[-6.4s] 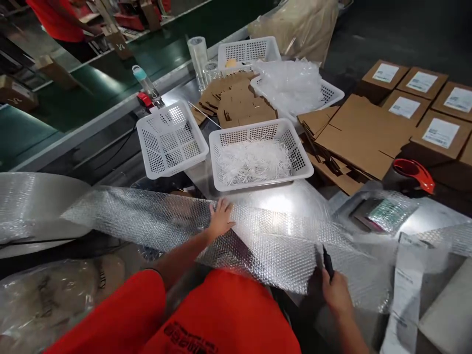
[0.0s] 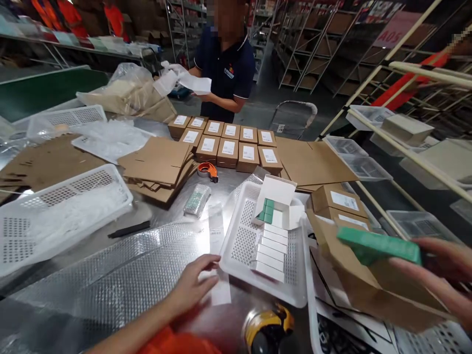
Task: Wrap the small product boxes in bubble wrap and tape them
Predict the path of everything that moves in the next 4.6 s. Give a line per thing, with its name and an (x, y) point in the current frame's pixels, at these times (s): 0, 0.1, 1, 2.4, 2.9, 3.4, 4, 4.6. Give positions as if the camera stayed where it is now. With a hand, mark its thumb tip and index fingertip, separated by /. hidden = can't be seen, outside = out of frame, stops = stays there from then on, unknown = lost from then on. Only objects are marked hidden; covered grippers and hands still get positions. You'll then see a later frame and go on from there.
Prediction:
small green product box: hidden (275, 280) (165, 288) (136, 318) (99, 319) (98, 312) (96, 307) (139, 293)
small green product box: (269, 215) (269, 215) (270, 209) (131, 299) (99, 306) (95, 296) (93, 294) (142, 289)
pink and white product box: hidden hidden hidden hidden (228, 252) (158, 271) (164, 265) (155, 268)
left hand: (219, 279)/(222, 259) (239, 316)/(243, 256) (173, 275)/(168, 264) (140, 304)/(139, 300) (107, 322)/(106, 307) (106, 305)/(108, 298) (108, 300)/(108, 292) (146, 281)/(147, 278)

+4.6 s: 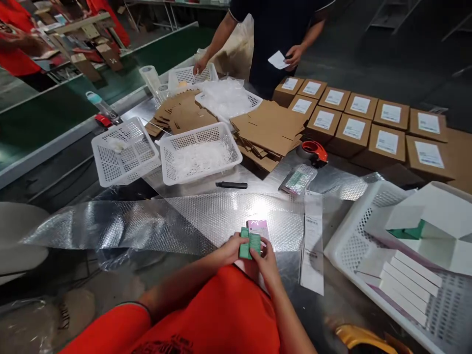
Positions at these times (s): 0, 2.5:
small green product box: (245, 244) (252, 234)
small green product box: (254, 244) (262, 234)

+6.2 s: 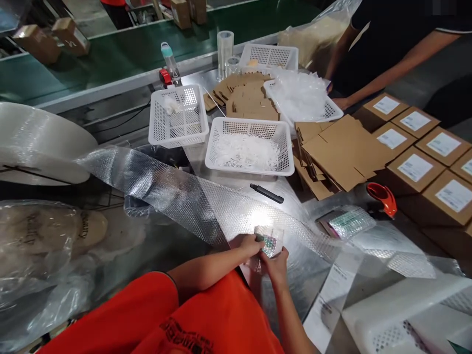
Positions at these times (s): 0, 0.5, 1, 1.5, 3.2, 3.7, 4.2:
small green product box: (265, 244) (263, 245) (247, 241) hidden (251, 233) (252, 245) (255, 245)
small green product box: (271, 245) (269, 246) (253, 244) hidden (255, 227) (256, 236) (259, 235)
pink and white product box: (269, 243) (269, 244) (258, 244) (242, 229) (252, 230) (254, 244) (258, 240)
right hand: (260, 249)/(274, 245) (257, 247)/(274, 243) (255, 246)/(266, 240) (235, 236)/(257, 229) (248, 248)/(262, 236) (270, 243)/(270, 235) (280, 224)/(274, 229)

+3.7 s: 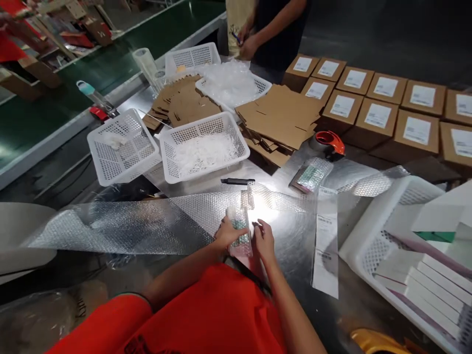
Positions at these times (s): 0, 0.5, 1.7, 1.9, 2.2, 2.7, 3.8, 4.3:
black utility knife: (237, 181) (237, 181) (249, 193) (253, 199) (225, 208) (212, 215) (239, 208) (245, 206)
long bubble wrap strip: (195, 221) (202, 215) (193, 218) (193, 219) (188, 218) (181, 217) (187, 219) (186, 217)
pink and white product box: (240, 234) (242, 229) (235, 225) stops
left hand: (248, 230)/(231, 219) (248, 233)/(233, 221) (216, 220)/(216, 210) (218, 224)/(215, 209) (215, 224)/(210, 203) (208, 223)/(206, 201) stops
right hand: (256, 225)/(256, 218) (260, 203)/(258, 211) (250, 196)/(255, 199) (254, 202)/(258, 202) (237, 209)/(231, 205) (217, 217)/(218, 213) (244, 207)/(249, 210) (247, 208)/(251, 210)

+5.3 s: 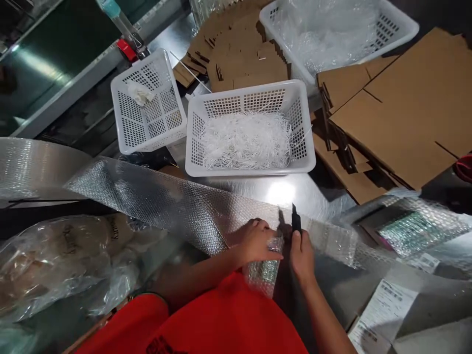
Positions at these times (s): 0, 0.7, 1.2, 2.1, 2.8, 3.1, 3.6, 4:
black utility knife: (296, 221) (278, 205) (278, 212) (271, 232) (279, 234) (299, 244) (306, 269) (319, 281)
long bubble wrap strip: (210, 211) (212, 215) (212, 219) (212, 216) (215, 214) (214, 214) (224, 208) (230, 205)
small green product box: (269, 264) (269, 264) (269, 264) (269, 264) (269, 264) (269, 264) (269, 264) (269, 252)
left hand: (282, 259)/(274, 234) (282, 266)/(275, 255) (283, 264)/(274, 251) (283, 264)/(275, 247) (255, 235)/(257, 215) (257, 236)/(257, 213) (271, 222)/(279, 208) (276, 203)/(276, 202)
right hand: (294, 227)/(288, 232) (283, 211)/(280, 207) (283, 220)/(281, 212) (280, 236)/(284, 238) (287, 239)/(290, 240) (310, 251)/(310, 248) (310, 277)/(314, 271) (252, 258)/(261, 237)

